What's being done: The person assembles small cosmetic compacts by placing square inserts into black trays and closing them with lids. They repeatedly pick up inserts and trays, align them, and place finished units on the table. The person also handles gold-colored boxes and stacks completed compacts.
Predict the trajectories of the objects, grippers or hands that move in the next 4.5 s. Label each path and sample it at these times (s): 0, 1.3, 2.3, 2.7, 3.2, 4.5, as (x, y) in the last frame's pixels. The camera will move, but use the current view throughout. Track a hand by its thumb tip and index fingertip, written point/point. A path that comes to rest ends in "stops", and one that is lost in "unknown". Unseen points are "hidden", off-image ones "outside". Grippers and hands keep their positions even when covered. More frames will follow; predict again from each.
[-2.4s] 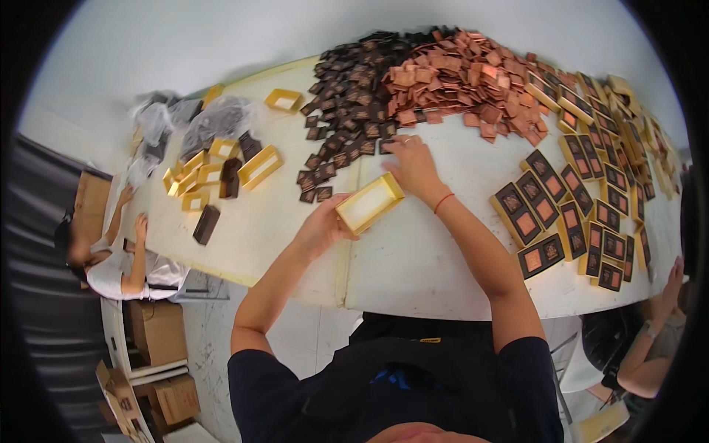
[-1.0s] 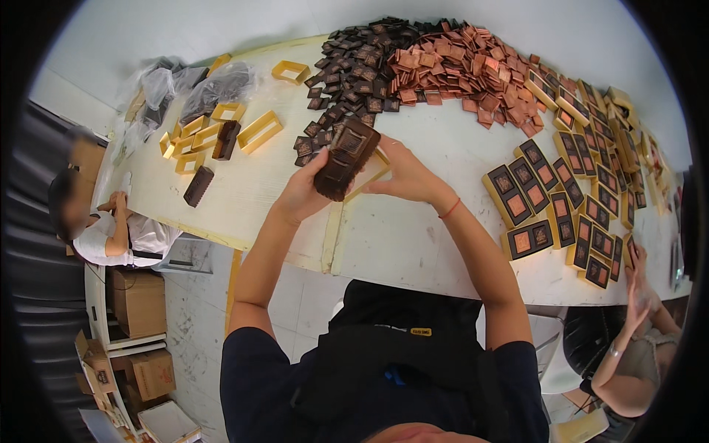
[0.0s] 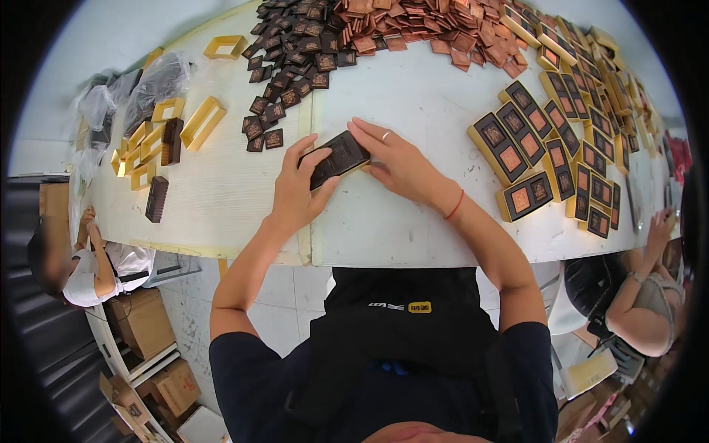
gold box: (341, 166) (336, 175) (344, 163) (350, 186) (378, 193) (384, 200)
black plastic tray: (336, 159) (336, 172) (344, 161) (350, 185) (378, 196) (383, 201)
dark brown square insert: hidden (410, 153) (410, 162) (446, 168) (424, 182) (368, 203)
left hand: (334, 178)/(331, 147) (330, 188)/(343, 162) (351, 170)/(353, 160) (406, 225)/(417, 170) (355, 227)/(361, 205) (356, 225)/(360, 212)
right hand: (366, 173)/(349, 128) (354, 174)/(366, 168) (405, 171)/(413, 154) (466, 155)/(430, 150) (427, 195)/(428, 173) (404, 147)/(397, 122)

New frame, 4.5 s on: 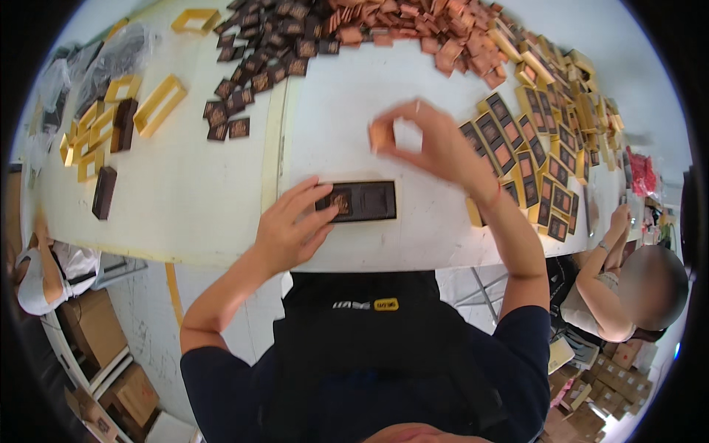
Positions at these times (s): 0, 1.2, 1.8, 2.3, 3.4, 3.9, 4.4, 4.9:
gold box: (357, 200) (520, 237) (526, 238) stops
black plastic tray: (357, 202) (521, 237) (530, 238) stops
dark brown square insert: (341, 203) (514, 234) (527, 232) stops
copper square insert: (381, 136) hidden (535, 247) stops
gold box: (160, 106) (160, 106) (200, 133) (270, 195) (355, 198) (359, 210) (362, 204) (352, 211)
black plastic tray: (124, 124) (124, 124) (124, 124) (151, 113) (358, 196) (361, 208) (363, 204) (354, 211)
dark brown square insert: (239, 127) (239, 127) (239, 127) (239, 127) (239, 127) (239, 127) (239, 127) (345, 209)
left hand: (326, 225)/(334, 212) (487, 255)/(515, 253) (197, 170)/(173, 137) (155, 132)/(148, 136) (349, 221)/(336, 163) (349, 224)/(343, 179) (350, 229)/(365, 200) (342, 229)/(329, 185)
right hand: (386, 148)/(383, 121) (515, 254)/(527, 243) (284, 170)/(261, 129) (308, 190)/(279, 166) (379, 207)/(351, 172) (360, 230)/(361, 183) (382, 169)/(377, 128) (372, 205)/(351, 204)

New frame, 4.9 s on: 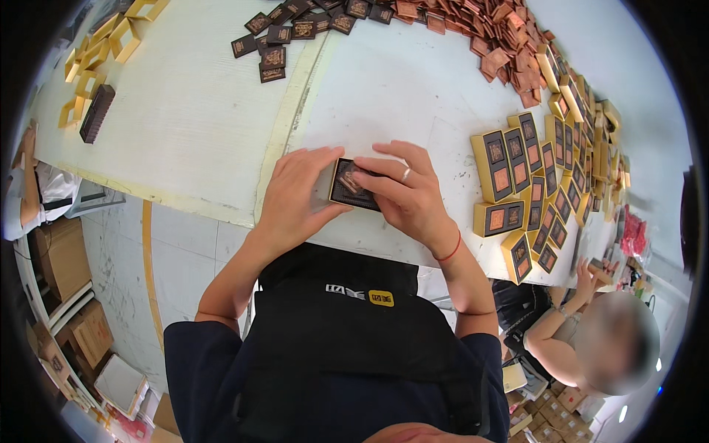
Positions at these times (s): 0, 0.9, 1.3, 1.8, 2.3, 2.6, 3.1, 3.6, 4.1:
gold box: (360, 186) (382, 189) (382, 190) (381, 192) (378, 199) (445, 234) (514, 256) (537, 268) (539, 264)
black plastic tray: (361, 186) (374, 188) (375, 190) (376, 193) (370, 200) (443, 236) (502, 249) (527, 263) (539, 262)
dark brown square insert: (352, 182) (360, 185) (361, 187) (361, 190) (355, 196) (438, 227) (494, 250) (518, 268) hidden
copper square insert: hidden hidden (470, 115) (393, 197) (386, 206) (446, 251) (508, 249) (532, 257) (544, 255)
filled gold box: (493, 165) (493, 165) (493, 165) (493, 165) (493, 165) (493, 165) (485, 173) (505, 197) (513, 207)
filled gold box: (516, 159) (516, 159) (516, 159) (516, 159) (516, 159) (516, 159) (514, 164) (525, 180) (530, 191)
filled gold box: (500, 217) (500, 217) (500, 217) (500, 217) (500, 217) (500, 217) (500, 217) (529, 237) (533, 236)
left hand: (341, 203)/(340, 152) (336, 204)/(351, 188) (336, 206)/(353, 189) (333, 208)/(352, 192) (345, 219)/(347, 200) (315, 184)/(330, 142) (451, 176)/(505, 141) (486, 209)/(522, 167) (160, 44)/(115, 43)
right hand: (379, 184)/(360, 178) (481, 66)/(483, 57) (479, 109)/(465, 99) (399, 198)/(406, 186) (376, 227)/(387, 200) (426, 257)/(450, 243) (492, 265)/(511, 247) (484, 250)/(535, 261) (535, 257)/(554, 262)

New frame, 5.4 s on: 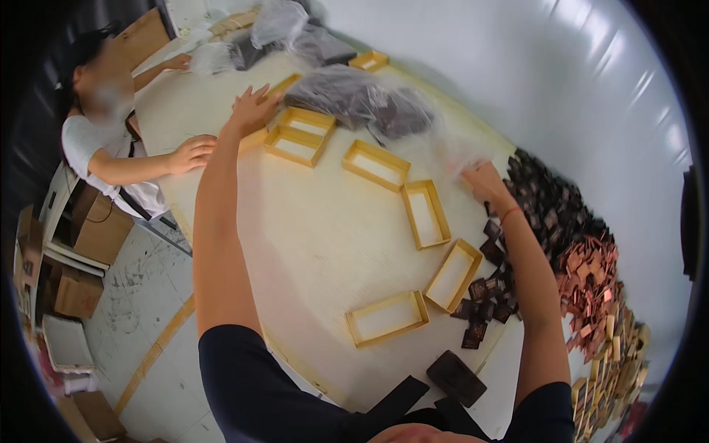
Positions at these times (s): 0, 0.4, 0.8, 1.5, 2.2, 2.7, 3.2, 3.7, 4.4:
black plastic tray: (456, 379) (456, 379) (456, 379) (440, 379) (436, 381) (435, 383) (435, 385) (438, 385) (482, 420)
clear plastic bag: (357, 102) (357, 102) (357, 102) (379, 107) (472, 70) (453, 18) (422, 23) (413, 89) (413, 89)
stack of black trays: hidden hidden hidden (330, 110) (414, 4) outside outside (215, 155) (460, 405)
stack of black trays: hidden hidden hidden hidden (450, 72) (461, 112) (379, 125) stops
gold box: (470, 177) (458, 160) (488, 189) stops
gold box: (253, 138) (262, 189) (332, 292) (320, 303) stops
left hand: (277, 96)/(264, 92) (286, 128)/(276, 133) (357, 199)/(334, 186) (332, 103)/(311, 107) (423, 10)/(413, 10) outside outside (218, 149)/(198, 127) (455, 405)/(464, 391)
right hand: (450, 181)/(456, 171) (436, 172)/(449, 143) (476, 287)/(503, 246) (436, 402)/(451, 378) (434, 403)/(448, 381) (433, 404)/(447, 382) (435, 404)/(447, 381) (439, 404)/(450, 382) (475, 437)/(494, 419)

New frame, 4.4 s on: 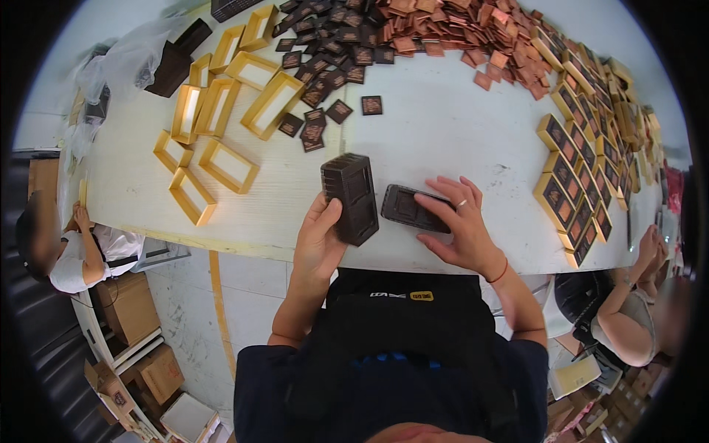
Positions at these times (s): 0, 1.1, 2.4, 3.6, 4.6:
black plastic tray: (418, 209) (429, 219) (420, 234) (419, 227) (414, 229)
gold box: (273, 105) (405, 232) (420, 236) (419, 229) (412, 230)
dark brown square insert: (371, 105) (371, 105) (371, 105) (407, 230) (406, 230)
stack of black trays: (350, 198) (185, 111) stops
left hand: (335, 200)/(345, 182) (398, 253)/(387, 193) (412, 256)/(417, 229) (407, 248)/(399, 219) (409, 248)/(396, 212)
right hand: (427, 234)/(420, 200) (444, 240)/(428, 218) (408, 168)/(400, 138) (422, 242)/(422, 212) (419, 229)/(408, 227)

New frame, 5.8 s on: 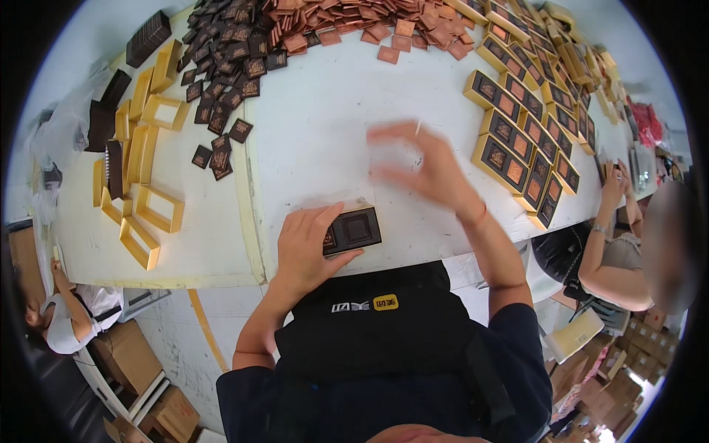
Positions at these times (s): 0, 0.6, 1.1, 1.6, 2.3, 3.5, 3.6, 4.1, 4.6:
black plastic tray: (349, 230) (341, 234) (343, 230) (343, 229) (342, 229) (443, 144) stops
gold box: (349, 229) (342, 233) (343, 229) (344, 227) (342, 227) (440, 147) stops
dark brown square insert: (330, 237) (322, 238) (324, 235) (324, 234) (328, 233) (433, 134) stops
copper square insert: (388, 54) (389, 157) (375, 224) (365, 207) (357, 226) (460, 152) stops
stack of black trays: (114, 168) (114, 168) (114, 168) (114, 168) (114, 168) (114, 168) (114, 168) (207, 163) (264, 157)
left hand: (353, 251)/(339, 206) (347, 256)/(320, 206) (349, 249)/(323, 199) (349, 249)/(323, 198) (326, 254)/(331, 240) (211, 65)/(185, 57) (148, 100)/(120, 101) (202, 182)/(192, 180) (125, 204)/(123, 199)
right hand: (377, 170)/(375, 129) (396, 135)/(382, 131) (384, 207)/(379, 191) (380, 209)/(379, 200) (374, 246)/(356, 224) (245, 225)/(237, 210) (253, 245)/(245, 233) (216, 204)/(205, 116) (236, 162)/(234, 139)

